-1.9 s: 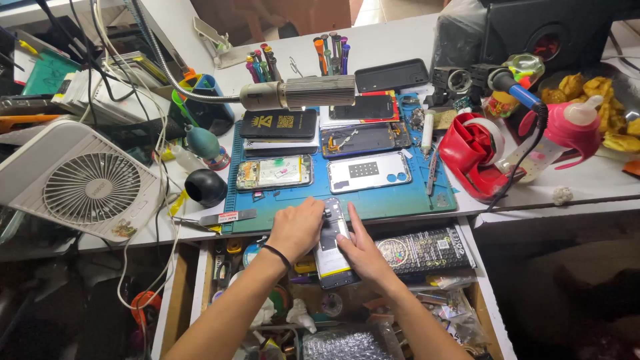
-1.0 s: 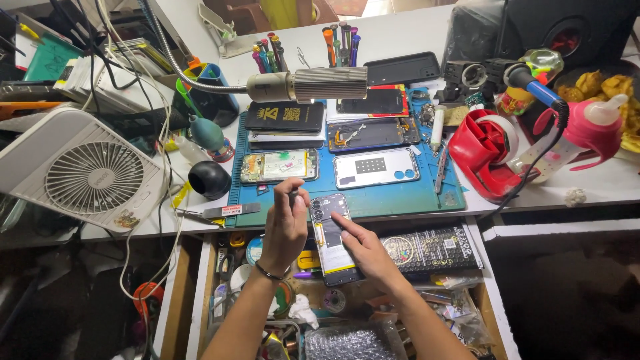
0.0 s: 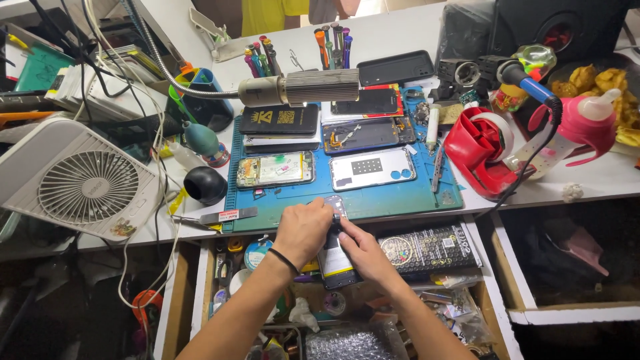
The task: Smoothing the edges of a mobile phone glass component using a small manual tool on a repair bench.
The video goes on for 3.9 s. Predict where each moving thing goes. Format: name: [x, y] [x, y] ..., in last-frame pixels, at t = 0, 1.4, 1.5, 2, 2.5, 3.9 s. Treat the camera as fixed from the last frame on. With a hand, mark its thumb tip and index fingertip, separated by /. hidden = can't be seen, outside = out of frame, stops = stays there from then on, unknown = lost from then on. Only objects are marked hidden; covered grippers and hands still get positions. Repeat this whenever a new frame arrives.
small precision screwdriver: [333, 215] [330, 214] [331, 212] [330, 202] [342, 156] [320, 193]
left hand: [322, 219]/[324, 221] [324, 222]/[320, 219] [324, 220]/[322, 218] [327, 209]/[327, 198] [345, 164]/[344, 163] [327, 202]/[328, 197]
right hand: [339, 234]/[331, 211] [343, 240]/[353, 201] [343, 238]/[353, 201] [345, 237]/[355, 201] [347, 232]/[358, 197] [346, 235]/[361, 198]

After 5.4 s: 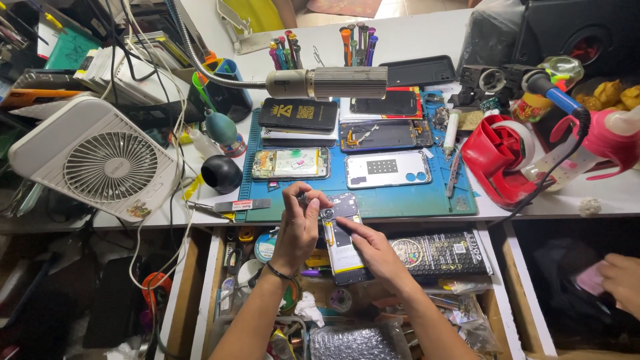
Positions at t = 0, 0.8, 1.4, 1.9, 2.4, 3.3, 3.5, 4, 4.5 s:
small precision screwdriver: [305, 201] [318, 205] [313, 200] [316, 214] [329, 216] [329, 218] stops
left hand: [312, 201]/[309, 192] [332, 207]/[324, 189] [328, 204]/[322, 187] [324, 219]/[316, 218] [320, 221]/[321, 223] [312, 225]/[319, 224] [313, 221]/[318, 225] stops

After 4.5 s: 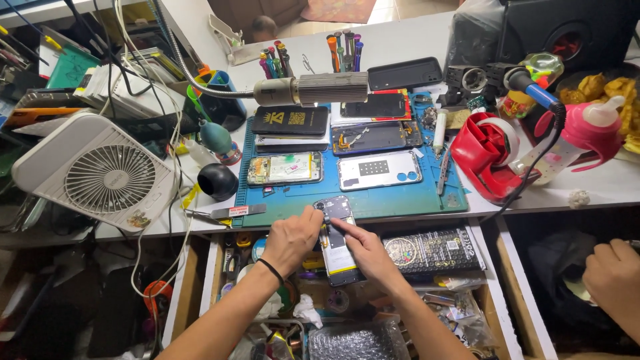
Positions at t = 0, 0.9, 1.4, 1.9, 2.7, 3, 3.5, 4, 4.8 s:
small precision screwdriver: [325, 224] [353, 154] [333, 152] [280, 191] [346, 179] [352, 197] [359, 201] stops
left hand: [310, 220]/[313, 226] [346, 166]/[346, 164] [336, 164]/[339, 154] [277, 181]/[264, 170] [337, 192]/[337, 182] [340, 194]/[337, 196] [346, 195]/[343, 198] stops
right hand: [347, 241]/[327, 222] [347, 235]/[333, 219] [348, 237]/[331, 219] [345, 239]/[333, 219] [346, 237]/[334, 219] [348, 237]/[331, 220] [347, 237]/[328, 225] [346, 235]/[328, 234] [346, 236]/[330, 236]

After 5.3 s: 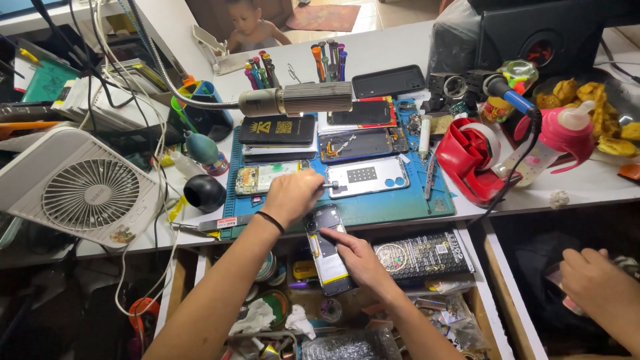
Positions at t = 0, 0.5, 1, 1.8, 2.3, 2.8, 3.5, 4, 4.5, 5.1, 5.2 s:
small precision screwdriver: [330, 185] [339, 206] [346, 205] [341, 167] [346, 166] [334, 193] [288, 198] [309, 199] [315, 197] stops
left hand: [319, 191]/[318, 190] [328, 203]/[325, 203] [334, 201]/[334, 201] [326, 176]/[327, 174] [331, 173]/[334, 171] [323, 202]/[328, 191] [299, 198]/[289, 177] [317, 201]/[313, 183] [325, 198]/[322, 180] [323, 203]/[323, 190] [322, 204]/[326, 190]

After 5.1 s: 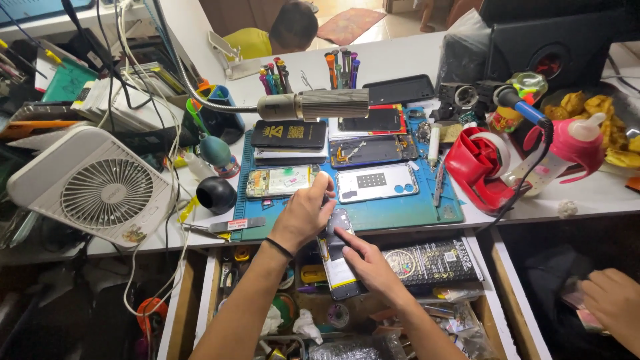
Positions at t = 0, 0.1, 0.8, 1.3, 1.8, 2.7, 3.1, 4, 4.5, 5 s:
left hand: [333, 203]/[333, 189] [332, 204]/[336, 190] [336, 206]/[349, 190] [337, 197]/[336, 188] [334, 210]/[342, 195] [340, 194]/[324, 180] [338, 206]/[329, 184] [345, 208]/[333, 189] [342, 203]/[329, 181] [340, 204]/[329, 182]

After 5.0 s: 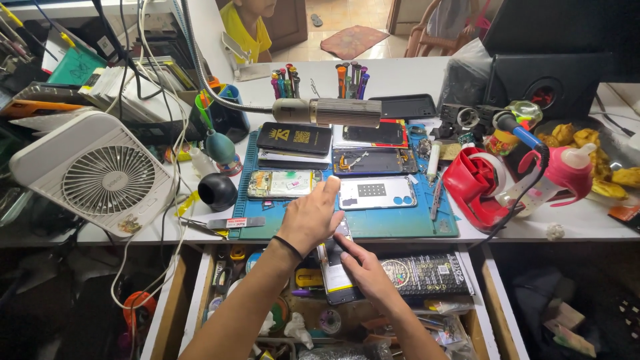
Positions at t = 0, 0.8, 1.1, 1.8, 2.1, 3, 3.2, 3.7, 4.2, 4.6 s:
small precision screwdriver: hidden [329, 201] [329, 200] [319, 207] [332, 216] [321, 204] [323, 205] hidden hidden hidden
left hand: [341, 213]/[333, 192] [334, 206]/[333, 193] [332, 202]/[334, 192] [335, 215]/[329, 203] [345, 226]/[340, 214] [326, 209]/[326, 196] [328, 211]/[328, 197] [330, 209]/[334, 201] stops
right hand: [342, 254]/[335, 232] [341, 254]/[335, 232] [342, 254]/[335, 232] [351, 244]/[339, 252] [349, 246]/[349, 260] [349, 246]/[345, 261] [349, 247]/[344, 260] [357, 243]/[353, 259] [375, 188]/[381, 203] [380, 177]/[376, 186]

